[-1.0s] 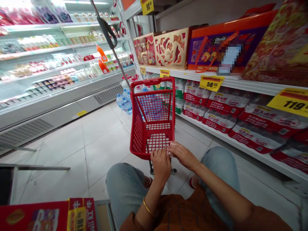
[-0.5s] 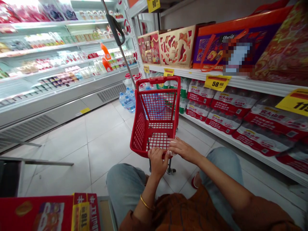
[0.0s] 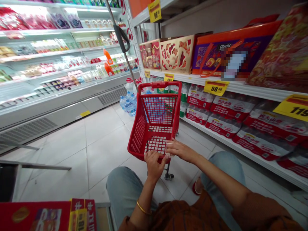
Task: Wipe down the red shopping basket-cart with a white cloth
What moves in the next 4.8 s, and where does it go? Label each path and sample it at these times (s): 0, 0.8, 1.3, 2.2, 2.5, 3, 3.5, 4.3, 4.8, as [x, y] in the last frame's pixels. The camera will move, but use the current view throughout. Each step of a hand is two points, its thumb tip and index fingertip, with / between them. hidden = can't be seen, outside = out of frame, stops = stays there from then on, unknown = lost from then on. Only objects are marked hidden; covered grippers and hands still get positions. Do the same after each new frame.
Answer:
red shopping basket-cart: [155, 123] [154, 125] [159, 123] [166, 120] [166, 120] [165, 121] stops
white cloth: [169, 154] [164, 145] [159, 146] [155, 148] [156, 147] [165, 139] [151, 149] [164, 138] [151, 146]
left hand: [166, 155]/[164, 159] [157, 155]/[154, 159] [151, 153]/[148, 157] [152, 151]/[154, 154] [153, 151]/[156, 152] [153, 151]/[156, 152] [152, 151]/[153, 153] [152, 150]/[151, 154] [150, 150]/[150, 153]
right hand: [170, 154]/[165, 152] [164, 146]/[160, 144] [160, 148]/[156, 144] [157, 149]/[151, 147] [159, 147]/[153, 145] [165, 140]/[161, 137] [154, 151]/[148, 147] [165, 140]/[159, 136] [153, 149]/[148, 146]

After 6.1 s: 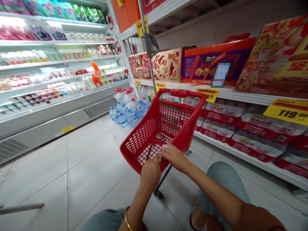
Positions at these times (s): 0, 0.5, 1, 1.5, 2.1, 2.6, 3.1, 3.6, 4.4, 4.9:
red shopping basket-cart: [161, 133] [161, 132] [163, 132] [162, 131] [161, 134] [159, 136] [158, 137] [158, 136] [157, 139] [157, 138]
white cloth: [160, 155] [163, 151] [169, 143] [158, 155] [170, 144] [164, 149] [160, 156] [169, 145] [165, 150] [166, 151]
left hand: [159, 159]/[160, 158] [159, 159]/[160, 159] [159, 160]/[159, 158] [156, 160]/[158, 159] [155, 163]/[156, 160] [151, 166]/[152, 165] [150, 170]/[150, 168] [147, 171]/[149, 170] [163, 156]/[162, 149] [162, 157]/[162, 154]
right hand: [162, 156]/[157, 154] [166, 152]/[161, 151] [172, 145]/[167, 144] [161, 158]/[154, 156] [172, 146]/[167, 144] [167, 152]/[160, 150] [163, 157]/[157, 155] [172, 146]/[166, 145] [168, 151]/[163, 149] [170, 152]/[164, 150]

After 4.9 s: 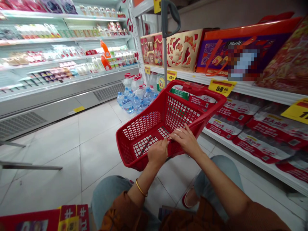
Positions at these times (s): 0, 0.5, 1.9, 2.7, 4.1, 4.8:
white cloth: [171, 137] [181, 130] [175, 129] [180, 127] [181, 127] [173, 131]
left hand: [167, 142]/[166, 140] [166, 142]/[165, 140] [165, 138]/[163, 137] [172, 133]/[170, 131] [167, 134]/[166, 132] [166, 133]/[165, 132]
right hand: [175, 138]/[170, 136] [184, 131]/[178, 128] [178, 131]/[173, 127] [184, 128]/[177, 126] [185, 130]/[178, 126] [175, 133]/[171, 129]

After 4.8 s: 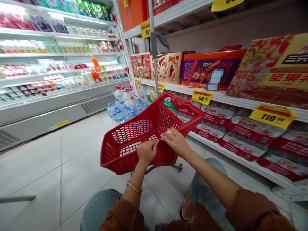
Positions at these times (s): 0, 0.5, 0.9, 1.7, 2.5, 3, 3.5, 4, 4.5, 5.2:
white cloth: [163, 138] [164, 137] [169, 135] [169, 133] [177, 133] [180, 133] [175, 134] [177, 134] [184, 134] [177, 135]
left hand: [157, 141]/[157, 140] [156, 141]/[155, 140] [154, 141]/[154, 142] [167, 137]/[168, 135] [168, 135]/[168, 135] [168, 137]/[168, 136] [173, 135]/[176, 133] [175, 136]/[175, 134] stops
right hand: [165, 140]/[161, 136] [167, 138]/[163, 135] [171, 137]/[167, 133] [171, 137]/[166, 133] [179, 135]/[174, 130] [184, 134]/[177, 130] [178, 136]/[173, 131] [181, 136]/[176, 132] [189, 135]/[183, 131] [180, 138]/[173, 133]

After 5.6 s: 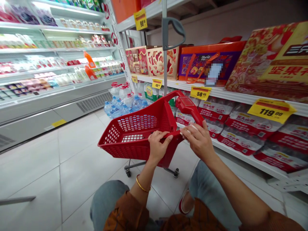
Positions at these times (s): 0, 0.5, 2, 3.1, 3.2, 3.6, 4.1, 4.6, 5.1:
white cloth: [183, 133] [195, 135] [184, 134] [188, 130] [187, 133] [185, 147] [186, 141] [185, 135] [178, 145]
left hand: [171, 135]/[170, 133] [168, 137]/[167, 135] [180, 135]/[183, 128] [180, 141]/[181, 144] [180, 141]/[180, 144] [180, 141]/[180, 146] [177, 142]/[178, 146] [173, 143]/[175, 147] [172, 144]/[173, 149]
right hand: [186, 134]/[180, 130] [196, 134]/[191, 128] [186, 140]/[182, 136] [190, 125]/[184, 127] [188, 130]/[182, 131] [185, 139]/[180, 141] [186, 132]/[179, 134] [184, 128]/[178, 129] [180, 141]/[173, 142]

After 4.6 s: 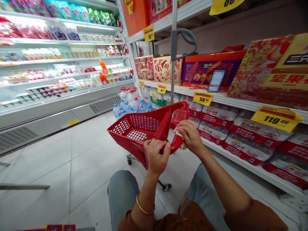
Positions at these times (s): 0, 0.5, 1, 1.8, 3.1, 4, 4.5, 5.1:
white cloth: [180, 136] [172, 145] [180, 136] [170, 141] [160, 141] [158, 141] [170, 138] [163, 144]
left hand: [168, 143]/[170, 147] [167, 144]/[168, 149] [164, 146]/[167, 152] [152, 159]/[158, 164] [161, 149]/[159, 141] stops
right hand: [179, 130]/[174, 131] [174, 141]/[169, 142] [180, 133]/[175, 131] [171, 141]/[166, 138] [162, 143]/[159, 141] [160, 142]/[156, 140] [172, 137]/[167, 133] [168, 144]/[162, 138]

